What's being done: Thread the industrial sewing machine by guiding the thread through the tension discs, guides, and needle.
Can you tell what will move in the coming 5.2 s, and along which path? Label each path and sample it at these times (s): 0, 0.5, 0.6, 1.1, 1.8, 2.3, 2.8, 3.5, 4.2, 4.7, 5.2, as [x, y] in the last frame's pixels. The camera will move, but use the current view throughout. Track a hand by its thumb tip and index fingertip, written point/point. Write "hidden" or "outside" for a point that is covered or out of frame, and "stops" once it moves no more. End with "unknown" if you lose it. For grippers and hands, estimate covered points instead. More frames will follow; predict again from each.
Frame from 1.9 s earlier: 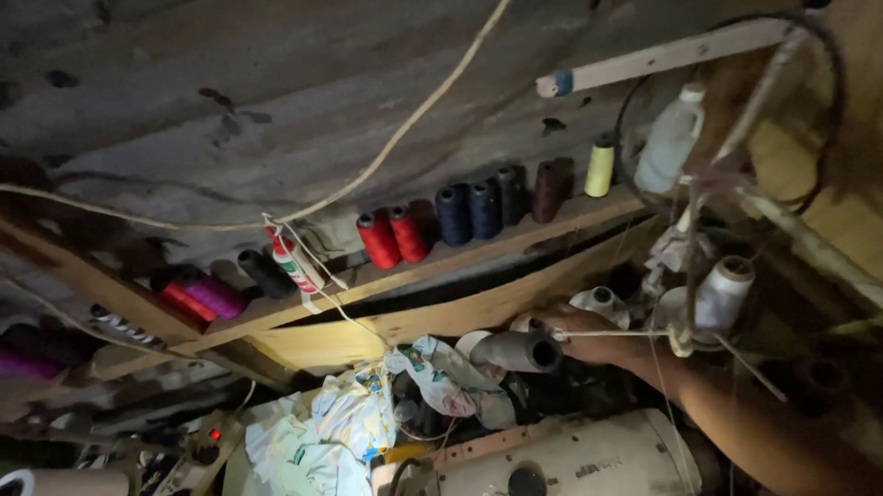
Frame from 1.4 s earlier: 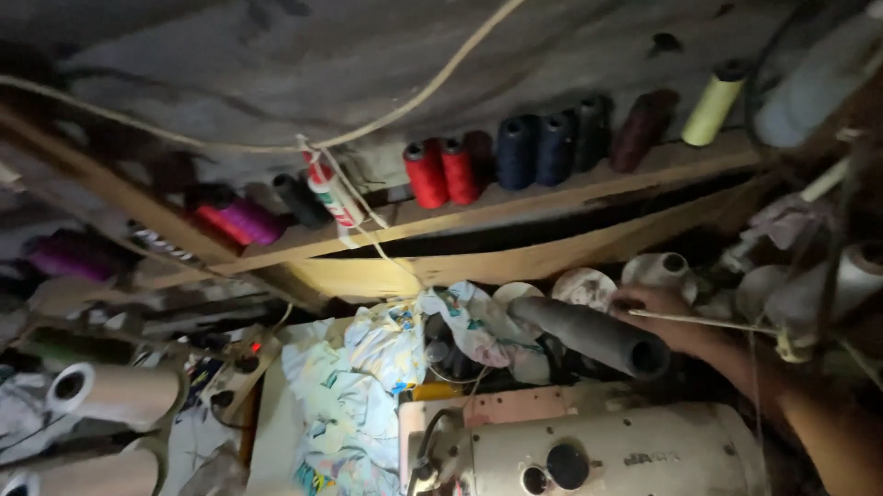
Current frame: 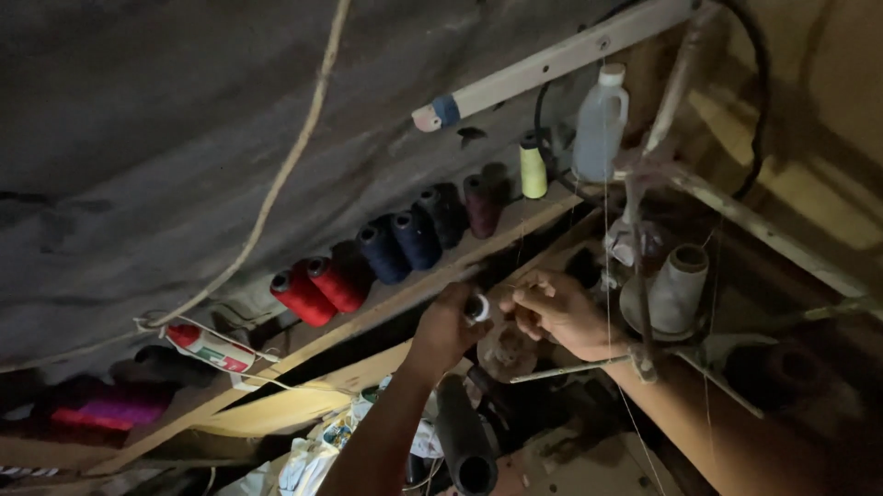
small pale pink thread cone: [475, 310] [499, 343] [504, 350] stops
strand of pale sewing thread: [502, 300] [504, 303] [504, 302] [507, 296] [464, 338] [507, 390] [523, 400] [523, 333] [416, 237] [425, 212] hidden
white thread guide arm with blue tape: [555, 62] [555, 62] [555, 62] [555, 62] [555, 62] [555, 62] [555, 62] [555, 62] [555, 62] [605, 61] [636, 129]
left hand: [494, 322]/[480, 292] [527, 334]/[520, 306] [520, 322]/[522, 312] [493, 262]/[501, 265] [468, 346]/[463, 324] [474, 398]/[490, 389] [496, 391]/[520, 388] [495, 356]/[510, 365] [407, 246]/[413, 240] [405, 219]/[421, 214] [544, 229]/[564, 219]
right hand: [513, 292]/[513, 297] [510, 304]/[511, 308] [515, 294]/[512, 297] [543, 316]/[539, 310] [612, 421]/[598, 352] [543, 392]/[541, 380] [532, 452]/[549, 367] [551, 356]/[541, 289] [465, 209]/[458, 219] [449, 84]/[483, 187] [631, 80]/[569, 119]

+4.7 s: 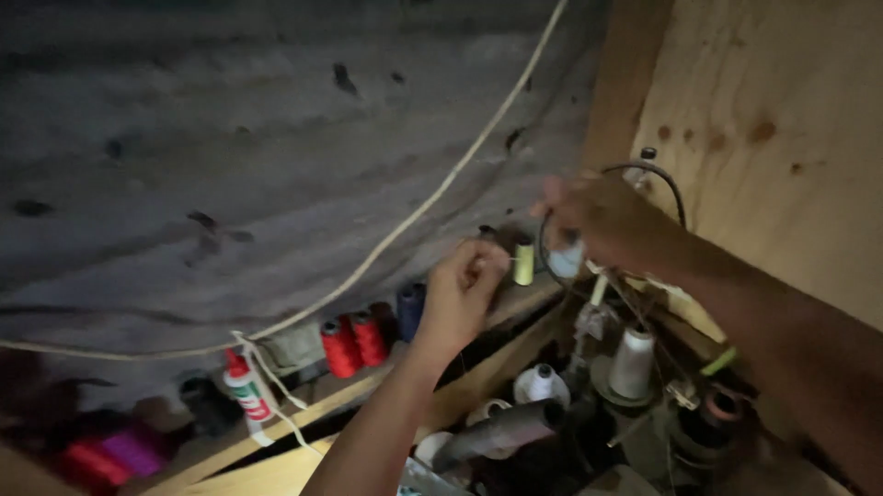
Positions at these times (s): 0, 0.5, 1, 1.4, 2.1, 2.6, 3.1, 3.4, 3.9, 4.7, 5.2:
strand of pale sewing thread: [513, 258] hidden hidden hidden hidden [639, 287] [532, 302] [544, 316] [597, 368] [601, 416] [589, 422]
white thread guide arm with blue tape: [604, 190] [629, 224] [632, 228] [634, 229] [638, 224] [635, 216] [564, 191] [563, 186] [571, 186] stops
left hand: [502, 261]/[508, 260] [595, 266]/[604, 262] [605, 264]/[602, 266] [599, 271]/[599, 269] [621, 264]/[622, 264] [636, 266]/[618, 248] [499, 212]/[478, 222] [486, 215]/[484, 211] [612, 374]/[607, 366] [562, 408]/[567, 417] [562, 404]/[557, 412]
right hand: [548, 185]/[550, 245] [672, 179]/[608, 208] [661, 184]/[605, 212] [666, 183]/[608, 214] [637, 286]/[640, 258] [654, 307]/[654, 308] [576, 398]/[594, 413] [592, 401]/[611, 417] [615, 374]/[614, 372] [610, 463]/[611, 461] [602, 459]/[599, 455]

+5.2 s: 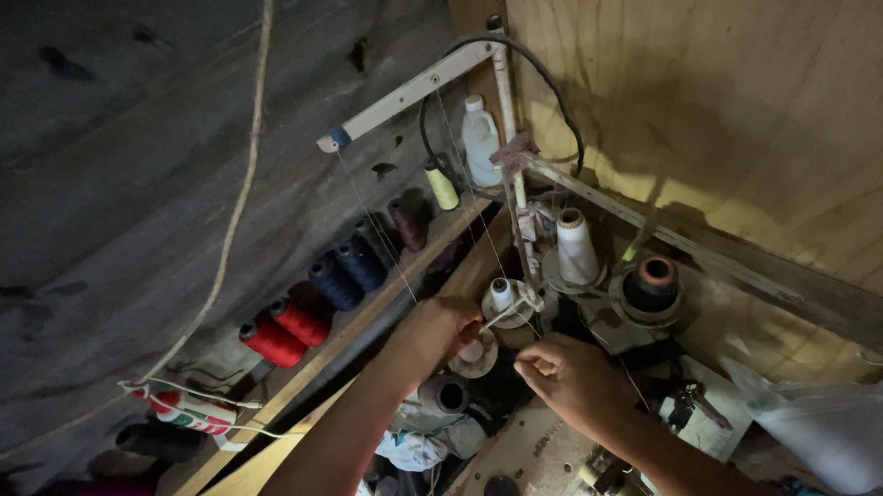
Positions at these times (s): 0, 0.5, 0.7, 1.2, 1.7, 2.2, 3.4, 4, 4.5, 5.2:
strand of pale sewing thread: [502, 336] [480, 329] [478, 325] [452, 319] [617, 462] [575, 397] [636, 462] [647, 459] outside [588, 489]
left hand: [474, 327]/[470, 336] [471, 332]/[468, 341] [473, 318]/[466, 334] [380, 322]/[411, 308] [621, 480]/[620, 468] [602, 457]/[627, 456] [611, 465]/[613, 456] [618, 468]/[629, 452] outside outside
right hand: [517, 368]/[517, 364] [488, 336]/[480, 335] [497, 341]/[489, 344] [487, 335]/[485, 335] [623, 459]/[628, 484] [740, 491]/[727, 487] outside/[659, 476] [684, 494]/[668, 470] outside [710, 456]/[722, 448]

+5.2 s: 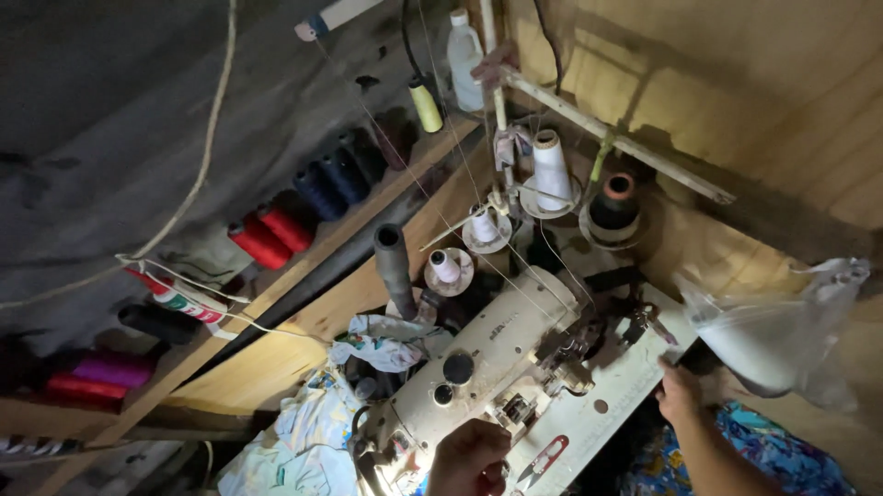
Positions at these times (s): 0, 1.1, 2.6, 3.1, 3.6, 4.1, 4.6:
strand of pale sewing thread: [531, 361] [515, 426] [567, 322] [567, 326] [567, 326] [567, 327] [576, 341]
left hand: [512, 440]/[509, 440] [505, 438]/[509, 410] [549, 324]/[569, 326] [552, 334]/[565, 337] [550, 338]/[569, 333] [571, 340]/[576, 337] [559, 335]/[568, 332]
right hand: [656, 369]/[669, 363] [530, 435]/[523, 435] [611, 452]/[606, 452] [610, 453]/[603, 453] [606, 456]/[600, 455] [600, 424]/[600, 412] [590, 356]/[588, 351]

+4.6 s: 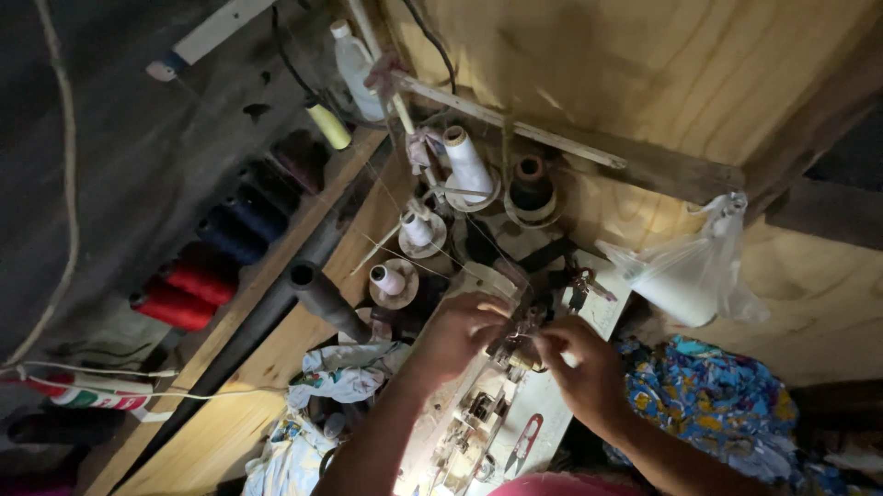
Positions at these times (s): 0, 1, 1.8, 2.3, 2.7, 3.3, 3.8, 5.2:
strand of pale sewing thread: [521, 332] [531, 356] [508, 323] [510, 329] stops
left hand: [504, 330]/[512, 325] [523, 356]/[527, 363] [480, 330]/[479, 325] [476, 335]/[475, 334] [477, 337]/[478, 337] [476, 338]/[477, 335] [477, 342]/[479, 333] [475, 342]/[478, 327]
right hand: [538, 343]/[535, 338] [537, 353]/[544, 350] [535, 331]/[529, 328] [563, 353]/[549, 351] [537, 342]/[535, 336] [537, 355]/[529, 348] [533, 341]/[525, 332] [534, 337]/[527, 334]

